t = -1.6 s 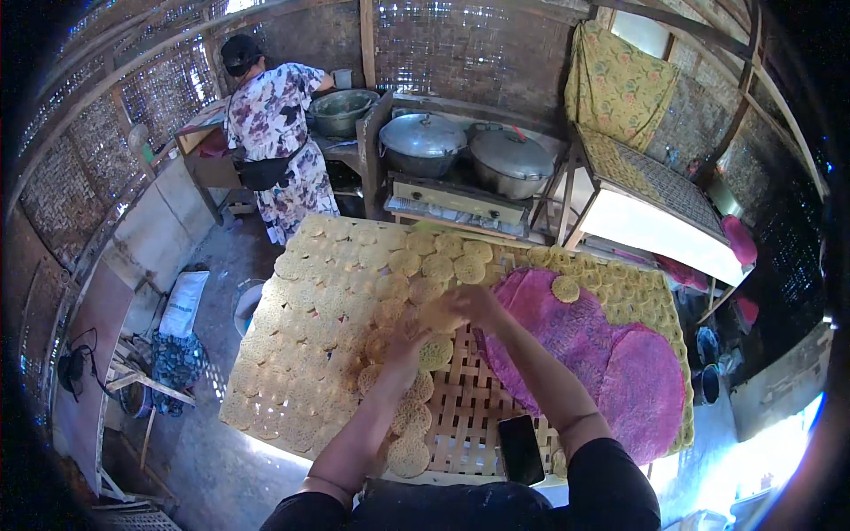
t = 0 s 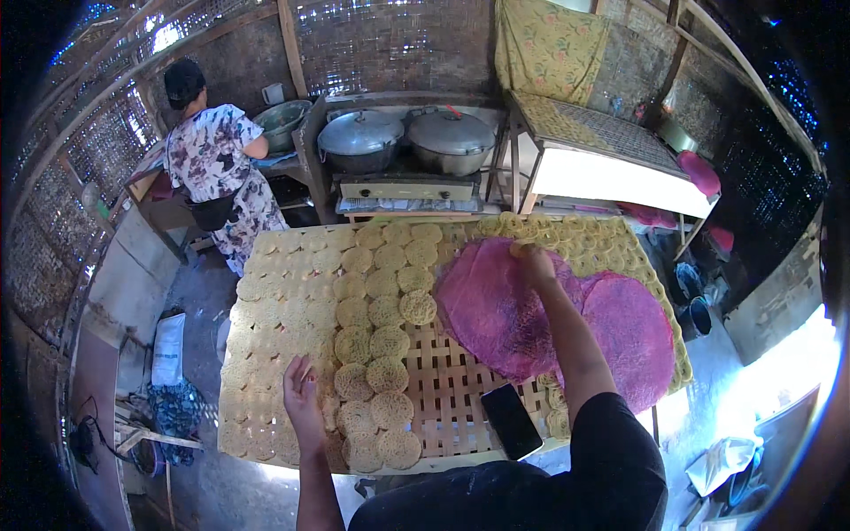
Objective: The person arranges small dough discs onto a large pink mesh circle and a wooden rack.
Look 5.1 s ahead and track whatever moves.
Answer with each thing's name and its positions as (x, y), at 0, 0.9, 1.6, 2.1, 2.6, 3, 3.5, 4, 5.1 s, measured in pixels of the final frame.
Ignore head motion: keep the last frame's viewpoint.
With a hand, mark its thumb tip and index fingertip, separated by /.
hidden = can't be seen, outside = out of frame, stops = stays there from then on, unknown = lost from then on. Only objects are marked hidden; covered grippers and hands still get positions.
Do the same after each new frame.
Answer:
patterned pink mesh circle: (505, 308) (503, 301) (635, 316) (627, 338) stops
round yellow dough disc: (522, 250) (418, 340) stops
round yellow dough disc: hidden hidden (468, 298) (458, 310) (421, 373) stops
round yellow dough disc: hidden hidden (524, 297) (524, 297) (516, 295) (475, 343) (424, 408) (431, 408) (431, 408)
round yellow dough disc: hidden hidden (484, 318) (484, 318) (484, 318) (484, 318) (484, 318) (483, 316) (440, 446)
left hand: (308, 379)/(297, 361) (419, 363)/(418, 336) (462, 303)/(457, 285) (454, 309)/(450, 296) (415, 370)/(407, 343) (409, 366)/(402, 358) (401, 355)/(393, 344) (410, 414)/(407, 401) (408, 411)/(401, 407)
right hand: (515, 250)/(519, 246) (465, 335)/(468, 320) (682, 323)/(687, 320) (550, 307)/(556, 291) (516, 298)/(532, 281) (487, 327)/(492, 303) (436, 395)/(437, 373) (495, 315)/(504, 301) (477, 389)/(480, 377)

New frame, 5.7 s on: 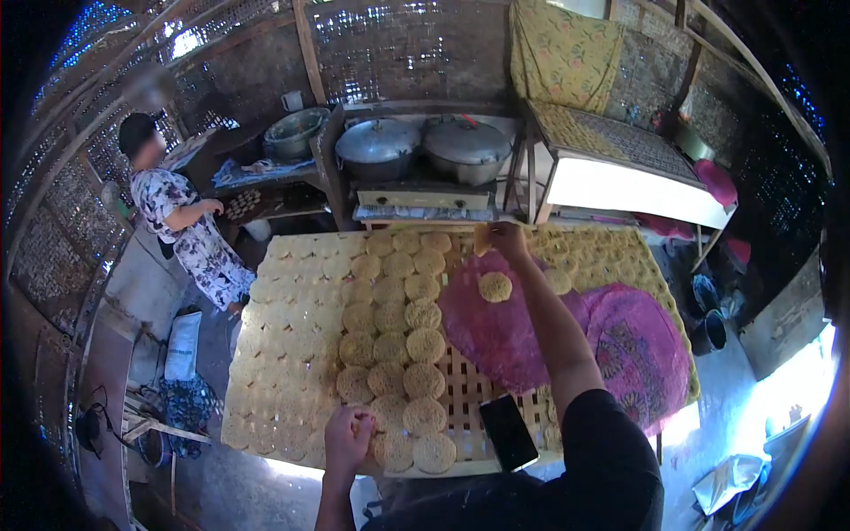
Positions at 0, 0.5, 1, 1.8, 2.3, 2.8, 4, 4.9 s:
plain pink mesh circle: (505, 323) (505, 323) (505, 323) (512, 314) (534, 336) (514, 348) (498, 351) (147, 437)
round yellow dough disc: (482, 239) (460, 241) stops
round yellow dough disc: (494, 287) (487, 288) (457, 260) stops
round yellow dough disc: (556, 281) (556, 281) (556, 281) (591, 273) (507, 246) (450, 285) hidden (446, 282)
round yellow dough disc: (558, 342) (558, 342) (558, 342) (558, 342) hidden hidden (555, 344) (444, 309)
left hand: (372, 420)/(368, 416) (388, 407)/(383, 397) (488, 368)/(491, 348) (448, 289)/(440, 278) (507, 367)/(511, 357) (479, 375)/(474, 369) (437, 346)/(431, 341) (113, 471)/(106, 450)
right hand: (490, 235)/(492, 230) (493, 285)/(496, 276) (468, 260)/(470, 253) (593, 272)/(595, 262) (514, 245)/(515, 242) (468, 286)/(472, 284) (553, 326)/(550, 316) (457, 309)/(461, 298)

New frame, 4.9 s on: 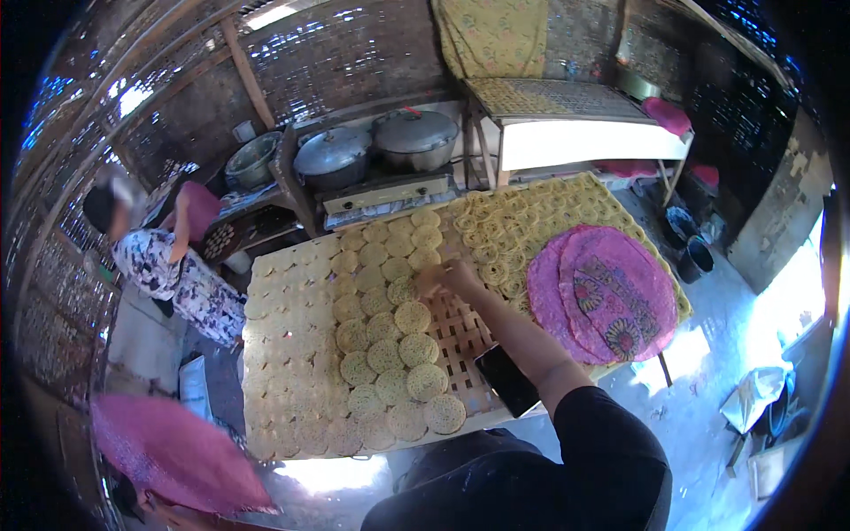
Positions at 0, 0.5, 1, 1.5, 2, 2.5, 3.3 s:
plain pink mesh circle: (179, 451) (257, 359) (588, 282) (652, 292) (632, 285) (646, 236) (593, 289)
left hand: (152, 498)/(143, 480) (215, 358)/(207, 344) (649, 287)/(645, 281) (649, 349)/(652, 319) (561, 295)/(540, 290) (555, 287)/(533, 283) (593, 350)/(574, 343)
right hand: (440, 278)/(441, 269) (596, 299)/(608, 288) (691, 406)/(696, 400) (697, 396)/(703, 387) (663, 321)/(661, 313) (664, 286)/(658, 275) (597, 252)/(595, 247)

